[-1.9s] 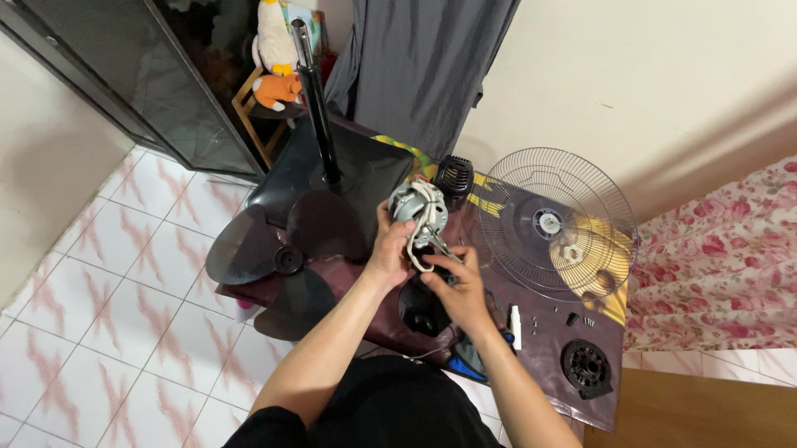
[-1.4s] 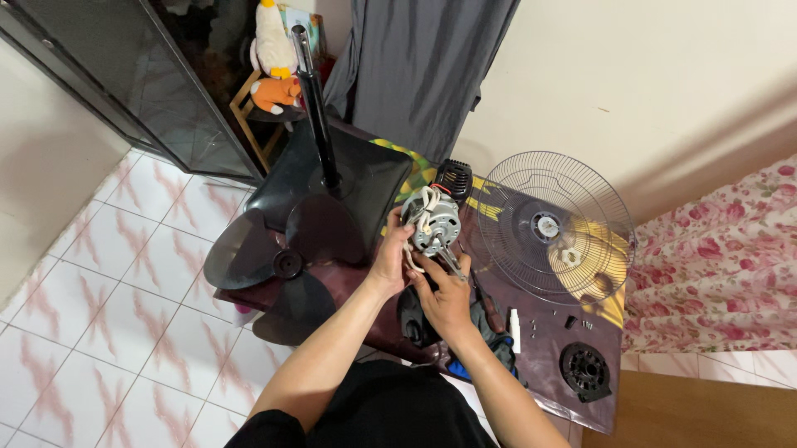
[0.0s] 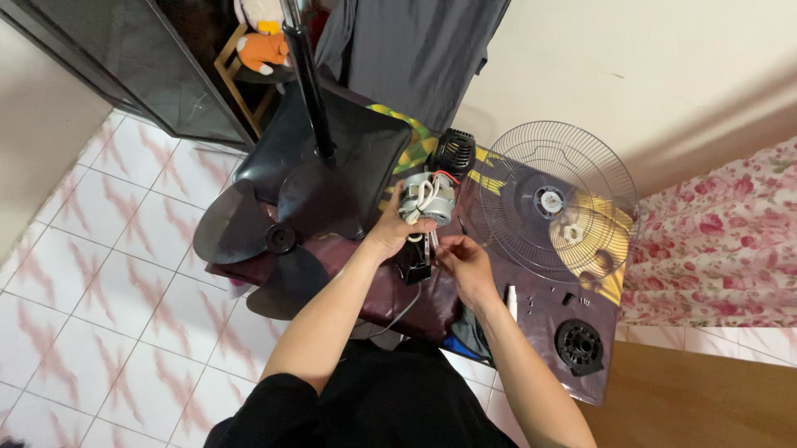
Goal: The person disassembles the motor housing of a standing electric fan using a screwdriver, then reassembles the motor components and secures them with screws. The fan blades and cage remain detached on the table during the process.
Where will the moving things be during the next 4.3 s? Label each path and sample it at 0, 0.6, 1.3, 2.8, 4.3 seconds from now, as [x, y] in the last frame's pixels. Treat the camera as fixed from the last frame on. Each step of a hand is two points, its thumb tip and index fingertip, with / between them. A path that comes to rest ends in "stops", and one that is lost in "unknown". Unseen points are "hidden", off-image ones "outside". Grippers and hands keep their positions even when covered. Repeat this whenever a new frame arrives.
silver fan motor with wires and black neck: [427, 200] [419, 204] [417, 212] [413, 208] [417, 228]
left hand: [432, 226]/[417, 179] [423, 228]/[416, 189] [417, 238]/[415, 194] [415, 233]/[405, 193] [418, 228]/[414, 240]
right hand: [442, 250]/[443, 246] [418, 258]/[423, 255] [436, 262]/[426, 261] [470, 275]/[473, 267] [407, 281]/[422, 254]

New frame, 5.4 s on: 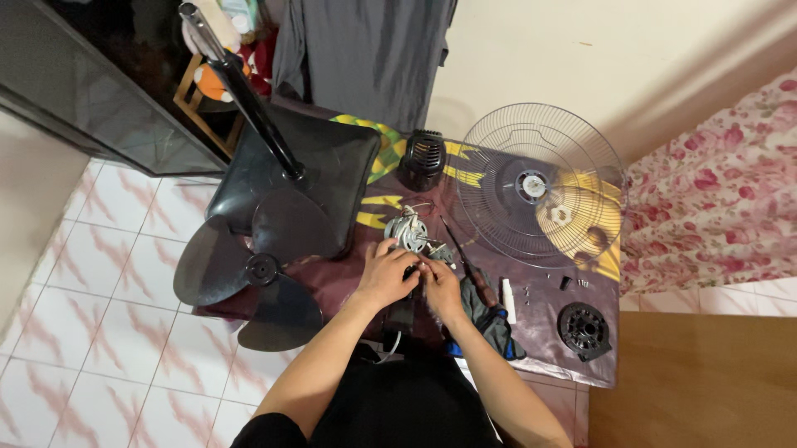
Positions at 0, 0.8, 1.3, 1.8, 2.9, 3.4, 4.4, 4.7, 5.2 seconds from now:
left hand: [417, 274]/[414, 261] [418, 267]/[417, 263] [422, 267]/[419, 262] [422, 265]/[420, 261] [425, 266]/[422, 261] [429, 265]/[423, 260] [436, 262]/[433, 261] [438, 263]/[434, 262] [434, 264]/[442, 256]
right hand: [423, 266]/[419, 257] [461, 269]/[451, 239] [456, 269]/[439, 239] [455, 269]/[445, 241] [444, 261]/[449, 229] [438, 259]/[441, 228] [441, 259]/[442, 225] [441, 258]/[442, 226] [442, 252]/[440, 229]

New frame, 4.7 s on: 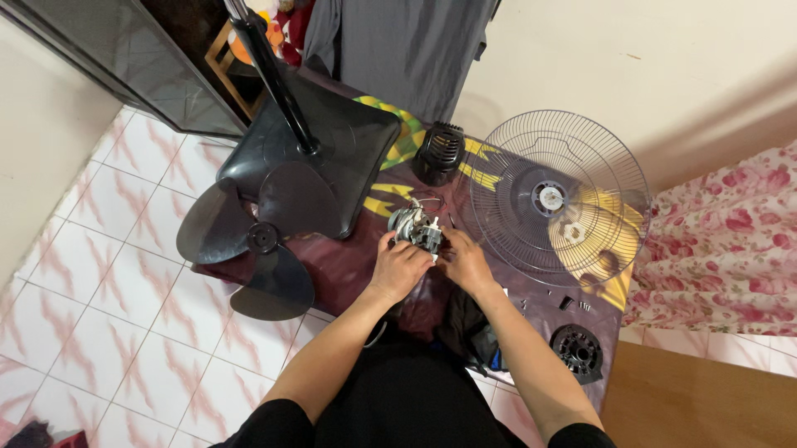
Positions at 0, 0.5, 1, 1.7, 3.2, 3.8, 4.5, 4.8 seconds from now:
small grey and white oscillation gearbox: [428, 238] [429, 238] [428, 236] [429, 237] [430, 235] [431, 235] [402, 236] [390, 237]
left hand: [431, 264]/[426, 262] [426, 264]/[435, 257] [430, 263]/[438, 255] [429, 265]/[439, 256] [435, 260]/[427, 259] [435, 259]/[427, 258] [409, 259]/[404, 256] [401, 258]/[394, 250]
right hand: [436, 259]/[441, 226] [439, 253]/[441, 230] [437, 238]/[437, 231] [444, 238]/[441, 231] [443, 236]/[441, 227] [444, 240]/[442, 228] [415, 237]/[412, 224] [405, 236]/[400, 223]

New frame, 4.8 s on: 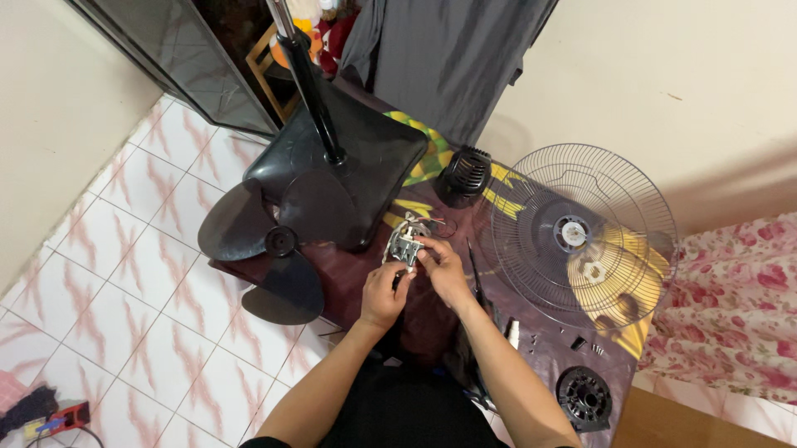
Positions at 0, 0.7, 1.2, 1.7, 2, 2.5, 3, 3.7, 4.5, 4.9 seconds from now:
silver fan motor with wires and black neck: [407, 240] [391, 232] [386, 232] [386, 228] [386, 231] [387, 231] [385, 231] [398, 238] [438, 235] [448, 241]
small grey and white oscillation gearbox: [403, 251] [382, 243] [354, 233] [354, 230] [356, 232] [355, 232] [355, 228] [352, 239] [368, 237] [382, 243]
left hand: [412, 274]/[406, 265] [387, 268]/[391, 258] [356, 256]/[358, 248] [347, 255]/[350, 247] [343, 257]/[345, 250] [343, 255]/[344, 250] [345, 252]/[347, 245] [336, 262]/[332, 257] [360, 267]/[354, 262] [374, 273]/[367, 270]
right hand: [419, 253]/[415, 238] [399, 260]/[407, 233] [384, 245]/[400, 223] [383, 240]/[402, 218] [382, 242]/[402, 221] [383, 243]/[404, 221] [381, 243]/[402, 220] [388, 249]/[417, 228] [416, 249]/[456, 225] [424, 252]/[462, 228]

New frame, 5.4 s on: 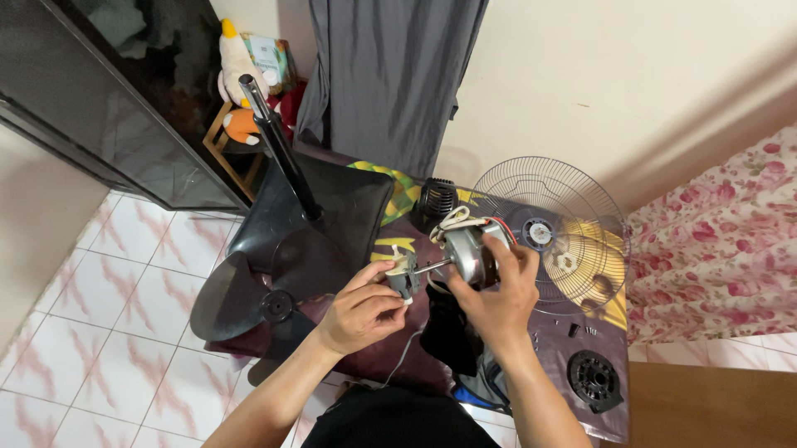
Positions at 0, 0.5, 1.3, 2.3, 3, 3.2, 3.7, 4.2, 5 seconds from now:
silver fan motor with wires and black neck: [473, 251] [468, 254] [478, 282] [467, 285] [480, 284] [473, 283] [463, 277] [467, 289] [461, 295]
small grey and white oscillation gearbox: [402, 276] [417, 291] [411, 269] [424, 286] [449, 282] [442, 277] [430, 270] [433, 283] [426, 295]
left hand: [403, 304]/[398, 301] [412, 323]/[409, 319] [401, 302]/[395, 295] [413, 321]/[411, 317] [429, 317]/[424, 316] [422, 309]/[422, 304] [419, 297]/[424, 292] [424, 319]/[431, 309] [419, 327]/[437, 310]
right hand: [456, 269]/[490, 237] [463, 271]/[490, 234] [505, 269]/[467, 243] [491, 262]/[444, 249] [493, 265]/[450, 252] [486, 261]/[447, 250] [474, 255]/[438, 247] [471, 267]/[446, 259] [500, 310]/[474, 290]

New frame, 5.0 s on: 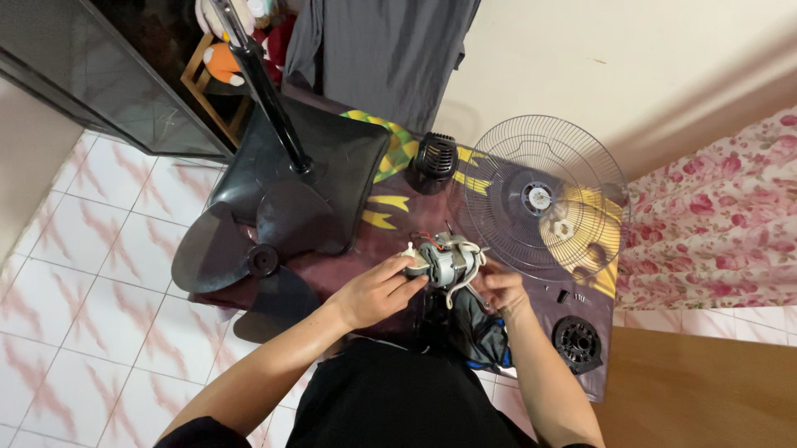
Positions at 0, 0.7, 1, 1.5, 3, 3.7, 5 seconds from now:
silver fan motor with wires and black neck: [451, 263] [439, 252] [448, 235] [450, 237] [462, 237] [471, 249] [471, 250]
small grey and white oscillation gearbox: [415, 263] [424, 263] [411, 238] [400, 235] [390, 250] [392, 235] [390, 240]
left hand: [406, 294]/[425, 279] [430, 297]/[440, 274] [416, 270]/[424, 247] [402, 261]/[405, 237] [393, 271]/[397, 251] [395, 259]/[397, 242] [436, 256]/[436, 251]
right hand: [489, 278]/[464, 256] [477, 240]/[436, 236] [477, 237]/[446, 226] [478, 242]/[447, 227] [456, 239]/[471, 236] [461, 253]/[480, 247] [464, 254]/[482, 249]

